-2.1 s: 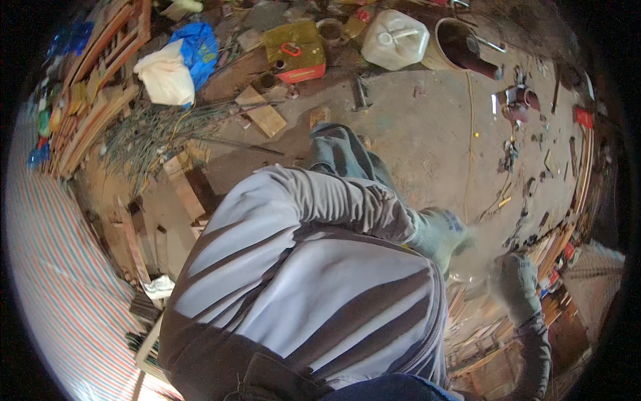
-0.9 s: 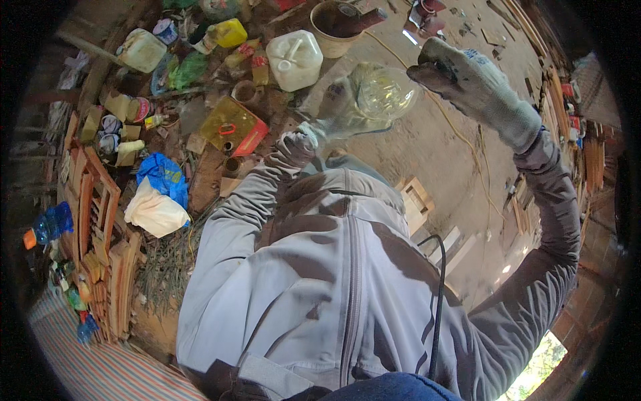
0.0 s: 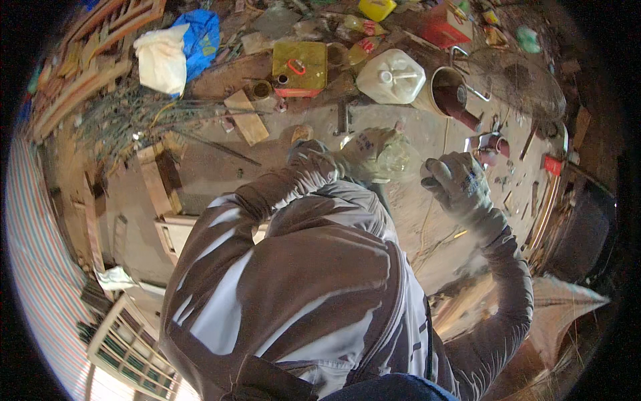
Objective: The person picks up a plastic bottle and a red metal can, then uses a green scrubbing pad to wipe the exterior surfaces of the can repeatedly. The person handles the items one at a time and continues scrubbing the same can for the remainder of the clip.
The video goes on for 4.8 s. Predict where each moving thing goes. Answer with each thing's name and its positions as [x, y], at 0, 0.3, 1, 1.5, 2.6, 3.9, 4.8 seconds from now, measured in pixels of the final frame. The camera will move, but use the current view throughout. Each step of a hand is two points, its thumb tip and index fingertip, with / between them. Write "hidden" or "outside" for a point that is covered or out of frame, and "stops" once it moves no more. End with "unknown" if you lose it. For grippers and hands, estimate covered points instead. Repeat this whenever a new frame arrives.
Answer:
clear plastic bottle: [391, 155] [399, 133] [396, 156] [336, 165] [287, 133] [293, 125] [276, 127]
white bottle cap with blue liner: hidden hidden [404, 145] hidden [315, 61] stops
left hand: [388, 177]/[398, 134] [408, 150]/[402, 113] [406, 152]/[380, 146] [346, 161]/[323, 162] [286, 140]/[268, 131] [301, 126]/[279, 126] [284, 122]/[264, 128]
right hand: [429, 183]/[433, 169] [443, 144]/[447, 129] [423, 154]/[401, 142] [345, 150]/[330, 159] [306, 115]/[293, 111] [313, 129]/[291, 114] [287, 124]/[275, 116]

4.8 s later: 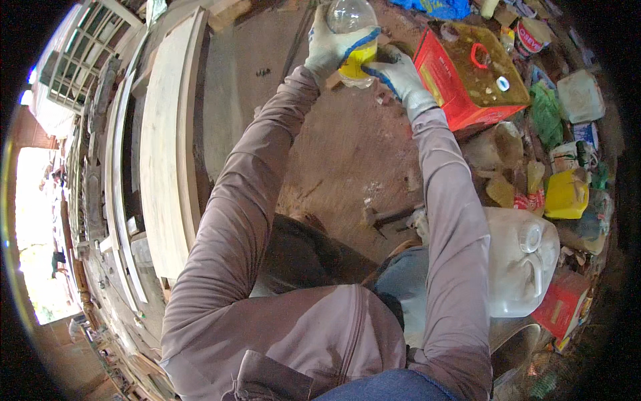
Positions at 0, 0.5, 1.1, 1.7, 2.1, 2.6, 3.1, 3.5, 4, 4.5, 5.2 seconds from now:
clear plastic bottle: [354, 38] [347, 96] [351, 104] [352, 104] [350, 105] [356, 102] [352, 108] [352, 106] [346, 107] [343, 109] [342, 111]
yellow bottle label: [358, 58] [356, 95] [355, 126] [357, 120] [358, 128] [330, 159] [299, 193] stops
left hand: [372, 29]/[346, 5] [366, 99]/[341, 87] [362, 105]/[354, 94] [360, 104]/[352, 93] [362, 105]/[354, 93] [363, 86]/[355, 81] [352, 92]/[351, 86] [359, 102]/[337, 78] [361, 121]/[330, 95] [360, 121]/[333, 99] [360, 125]/[344, 109]
right hand: [365, 66]/[373, 48] [365, 111]/[370, 111] [356, 117]/[365, 116] [379, 110]/[377, 112] [370, 130]/[370, 130] [283, 212]/[283, 210] [393, 145]/[393, 144] [421, 159]/[421, 160] [407, 156]/[406, 154] [402, 163]/[402, 160] [391, 170]/[396, 165]

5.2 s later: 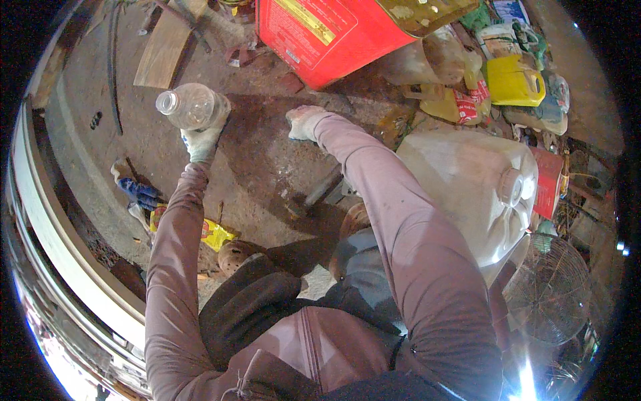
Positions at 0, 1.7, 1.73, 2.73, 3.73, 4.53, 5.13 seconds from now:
clear plastic bottle: [195, 107] [202, 7] outside hidden outside outside outside
left hand: [226, 112]/[197, 101] [237, 74]/[177, 9] [227, 68]/[173, 5] unknown
right hand: [292, 135]/[295, 124] [186, 103]/[184, 50] [183, 99]/[185, 42] [149, 78]/outside [227, 84]/[243, 29] [231, 91]/[229, 58] [232, 100]/[230, 70]

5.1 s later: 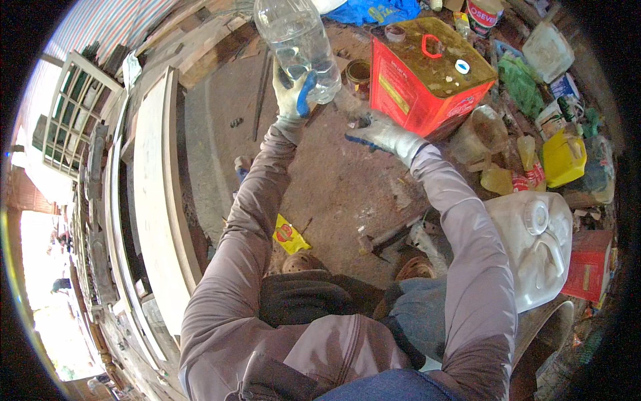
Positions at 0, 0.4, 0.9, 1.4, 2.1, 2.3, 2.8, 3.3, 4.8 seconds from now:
clear plastic bottle: [298, 45] [296, 49] [285, 46] [288, 57] [306, 84] [317, 95] [331, 134] [333, 147] [331, 164]
left hand: [310, 71]/[283, 52] [308, 71]/[283, 53] [296, 76]/[278, 62] [295, 89]/[282, 74] [322, 115]/[306, 99] [336, 130]/[317, 109] [347, 162]/[331, 132] [344, 167]/[325, 138] [339, 177]/[328, 149]
right hand: [347, 136]/[349, 120] [348, 142]/[350, 127] [346, 150]/[351, 130] [347, 162]/[350, 144] [334, 142]/[341, 119] [334, 145]/[341, 125] [356, 190]/[363, 179] [411, 210]/[415, 206] [444, 191]/[451, 183]

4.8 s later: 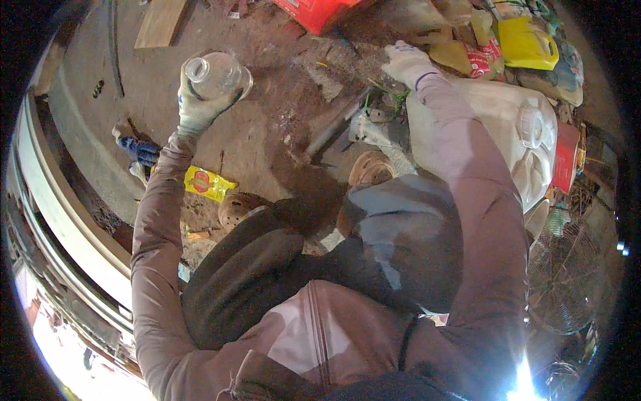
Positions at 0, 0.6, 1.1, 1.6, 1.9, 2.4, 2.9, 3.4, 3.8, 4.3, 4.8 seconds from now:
clear plastic bottle: [218, 77] [217, 76] [226, 70] [228, 70] [227, 74] [233, 76] [236, 80] [243, 75] [246, 73] [244, 70] [216, 62]
white bottle cap with blue liner: hidden hidden [289, 1] [227, 53] hidden hidden hidden hidden hidden hidden [193, 32]
left hand: [236, 90]/[208, 60] [241, 89]/[210, 55] [250, 83]/[224, 46] [256, 81]/[229, 44] [254, 83]/[230, 45] [259, 90]/[235, 51] [260, 103]/[243, 57] [268, 92]/[247, 53] [263, 90]/[251, 45] [267, 86]/[252, 43] [235, 66]/[208, 43]

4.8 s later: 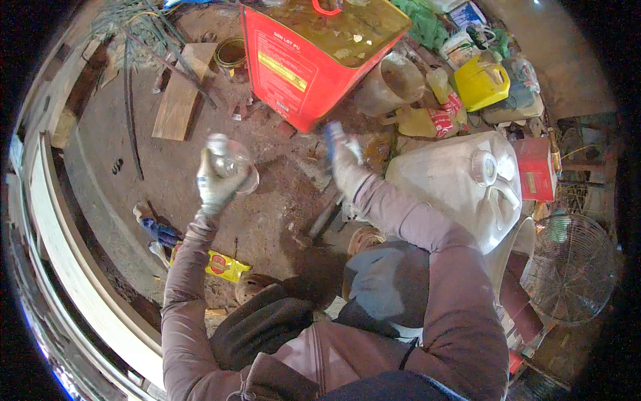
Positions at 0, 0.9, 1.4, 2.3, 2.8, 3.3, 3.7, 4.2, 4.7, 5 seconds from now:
clear plastic bottle: [232, 165] [128, 141] [126, 151] stops
white bottle cap with blue liner: [217, 143] [95, 135] [93, 146] stops
cut-off translucent plastic container: [390, 85] [410, 80] [471, 46] [400, 85] stops
left hand: [245, 167]/[221, 146] [126, 133]/[99, 145] [131, 154]/[114, 158] [194, 179]/[169, 168] [202, 181]/[198, 184] [225, 249]/[218, 241] [278, 297]/[259, 290] [263, 293]/[252, 290] outside outside
right hand: [330, 124]/[328, 131] [440, 82]/[433, 86] [491, 55]/[483, 69] [429, 66]/[443, 74] [309, 0]/outside unknown

